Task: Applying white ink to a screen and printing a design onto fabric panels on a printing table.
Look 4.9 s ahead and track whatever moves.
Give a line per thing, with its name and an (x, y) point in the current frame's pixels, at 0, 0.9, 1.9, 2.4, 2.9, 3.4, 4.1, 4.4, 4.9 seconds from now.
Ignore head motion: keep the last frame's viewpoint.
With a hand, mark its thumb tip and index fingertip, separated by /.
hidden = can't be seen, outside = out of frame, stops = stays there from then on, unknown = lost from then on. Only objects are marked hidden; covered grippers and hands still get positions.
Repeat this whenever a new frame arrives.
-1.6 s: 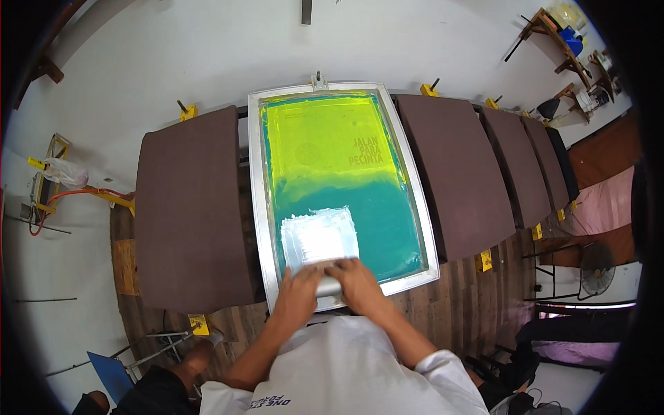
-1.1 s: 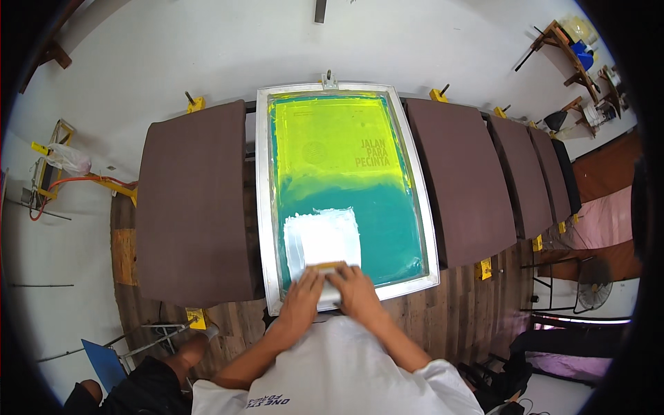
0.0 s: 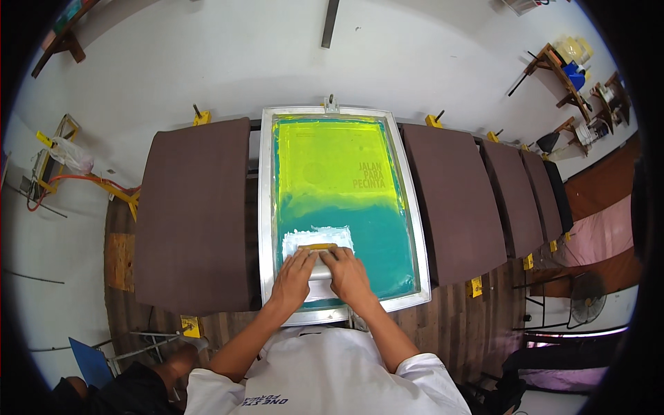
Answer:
metal-handled squeegee with yellow blade: (321, 262) (316, 274) (319, 290) (322, 294) (323, 301) (324, 303) (321, 268) (327, 302) (322, 274)
left hand: (299, 275)/(313, 253) (295, 294)/(313, 269) (299, 309)/(317, 282) (302, 314)/(318, 286) (304, 319)/(320, 295) (307, 318)/(320, 294) (304, 276)/(316, 262) (305, 314)/(320, 293) (303, 284)/(315, 265)
right hand: (338, 276)/(324, 252) (324, 288)/(317, 272) (331, 300)/(320, 283) (331, 305)/(322, 287) (333, 312)/(323, 296) (339, 314)/(326, 296) (334, 275)/(324, 258) (341, 314)/(330, 293) (338, 285)/(325, 265)

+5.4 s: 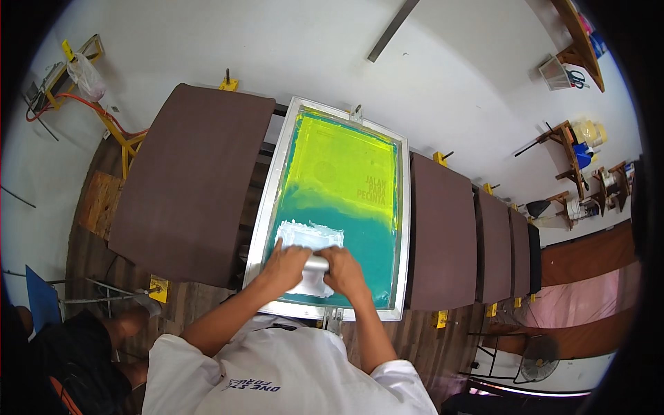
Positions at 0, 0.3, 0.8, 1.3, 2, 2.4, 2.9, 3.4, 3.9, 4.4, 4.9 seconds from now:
metal-handled squeegee with yellow blade: (315, 264) (309, 275) (317, 253) (309, 270) (303, 299) (312, 260) (305, 267) (303, 270) (299, 279) (301, 268) (301, 292)
left hand: (293, 266)/(308, 254) (292, 282)/(306, 266) (295, 255)/(308, 247) (292, 270)/(306, 260) (284, 302)/(298, 291) (296, 262)/(308, 254) (286, 269)/(305, 256) (288, 272)/(304, 261) (284, 283)/(301, 271) (289, 270)/(303, 260) (285, 296)/(301, 283)
right hand: (328, 272)/(318, 254) (322, 293)/(314, 268) (331, 263)/(320, 246) (319, 279)/(314, 260) (314, 311)/(308, 290) (325, 274)/(318, 260) (319, 274)/(313, 255) (316, 277)/(310, 261) (312, 289)/(310, 275) (317, 273)/(313, 263) (313, 301)/(309, 287)

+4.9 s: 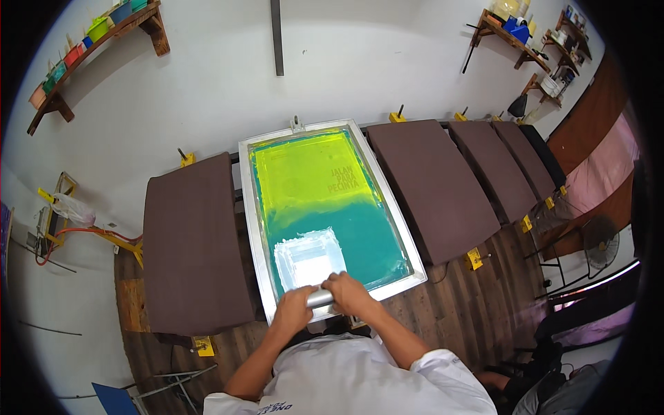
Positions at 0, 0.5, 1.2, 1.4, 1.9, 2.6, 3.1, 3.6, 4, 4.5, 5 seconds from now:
metal-handled squeegee with yellow blade: (320, 297) (295, 242) (310, 282) (314, 292) (325, 298) (328, 301) (330, 302) (333, 301) (330, 301) stops
left hand: (307, 306)/(315, 289) (286, 253)/(292, 241) (300, 289)/(308, 273) (304, 302)/(311, 284) (307, 313)/(313, 294) (313, 320)/(316, 298) (315, 321)/(318, 298) (327, 324)/(321, 296) (323, 321)/(317, 296) (316, 320)/(316, 296) (311, 319)/(314, 296)
right hand: (335, 300)/(326, 289) (313, 245)/(307, 239) (326, 281)/(322, 273) (330, 292)/(325, 285) (352, 309)/(357, 288) (361, 316)/(367, 327) (360, 318)/(365, 327) (368, 313)/(371, 327) (365, 312)/(370, 326) (360, 312)/(367, 324) (359, 312)/(365, 324)

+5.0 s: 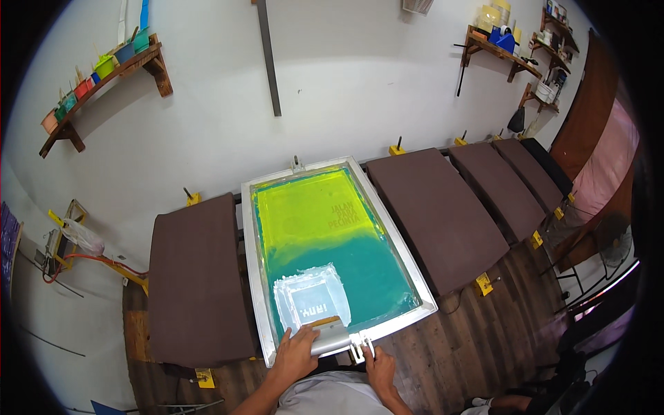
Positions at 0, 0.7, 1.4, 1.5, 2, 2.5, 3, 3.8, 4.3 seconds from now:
metal-handled squeegee with yellow blade: (329, 336) (328, 335) (329, 335) (329, 335) (329, 334) (321, 329) (321, 331) (322, 339) (304, 312)
left hand: (313, 355)/(316, 333) (311, 351)/(315, 331) (312, 353)/(315, 331) (311, 353)/(315, 332) (312, 348)/(317, 331) (308, 339)/(317, 329) (306, 350)/(316, 328) (308, 350)/(317, 331) (290, 320)/(300, 303)
right hand: (364, 348)/(371, 360) (363, 349)/(371, 360) (364, 349)/(373, 360) (364, 348)/(373, 360) (361, 357)/(374, 352) (337, 333)/(329, 326) (336, 341)/(325, 328) (337, 341)/(327, 330) (319, 311)/(311, 302)

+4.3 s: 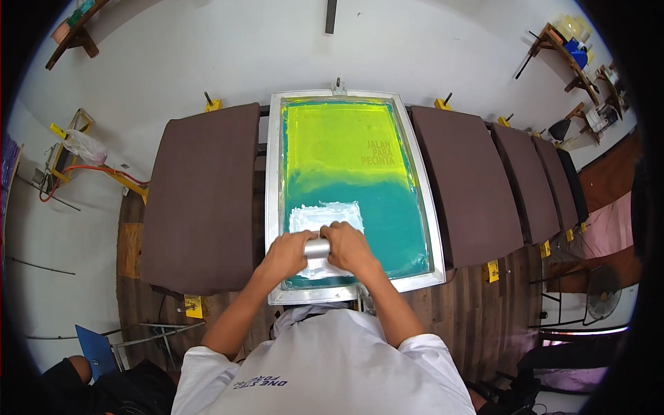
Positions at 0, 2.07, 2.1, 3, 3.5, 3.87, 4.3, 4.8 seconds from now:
metal-handled squeegee with yellow blade: (316, 248) (333, 279) (333, 281) (320, 248) (315, 221) (317, 230) (318, 247) (323, 273)
left hand: (299, 255)/(314, 237) (314, 282)/(328, 267) (315, 283)/(328, 268) (306, 254)/(322, 238) (301, 229)/(313, 217) (302, 238)/(320, 220) (303, 257)/(321, 239) (310, 283)/(323, 262)
right hand: (333, 250)/(326, 239) (349, 288)/(342, 270) (349, 290)/(342, 273) (338, 252)/(334, 240) (336, 226)/(330, 219) (335, 235)/(329, 225) (337, 253)/(331, 241) (341, 276)/(336, 264)

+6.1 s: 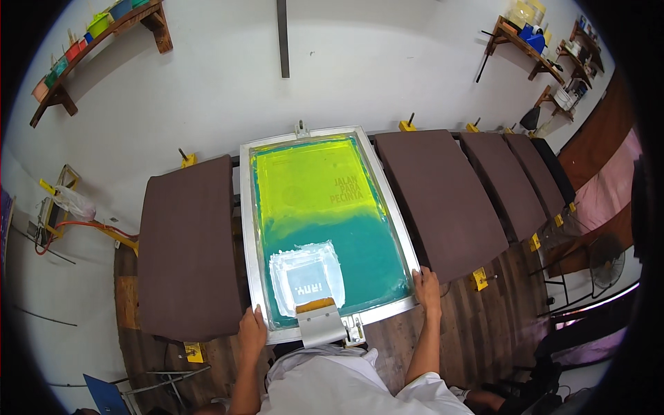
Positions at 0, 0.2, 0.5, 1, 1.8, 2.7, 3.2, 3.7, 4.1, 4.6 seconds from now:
aluminium-framed green and yellow printing screen: (323, 226) (322, 227) (323, 227) (323, 227) (324, 228) (302, 221) (237, 237) (208, 247) stops
left hand: (257, 308)/(256, 316) (255, 306)/(256, 314) (257, 305)/(257, 314) (256, 305)/(256, 313) (252, 302)/(256, 309) (212, 297)/(224, 303) (159, 304)/(171, 311) (137, 304)/(149, 316) (136, 302)/(146, 314) (145, 304)/(154, 313)
right hand: (415, 272)/(420, 271) (418, 266)/(416, 276) (417, 265)/(418, 276) (419, 264)/(418, 274) (422, 259)/(419, 275) (419, 273)/(412, 290) (342, 294)/(346, 311) (299, 298)/(303, 316) (289, 296)/(297, 311) (287, 301)/(293, 314)

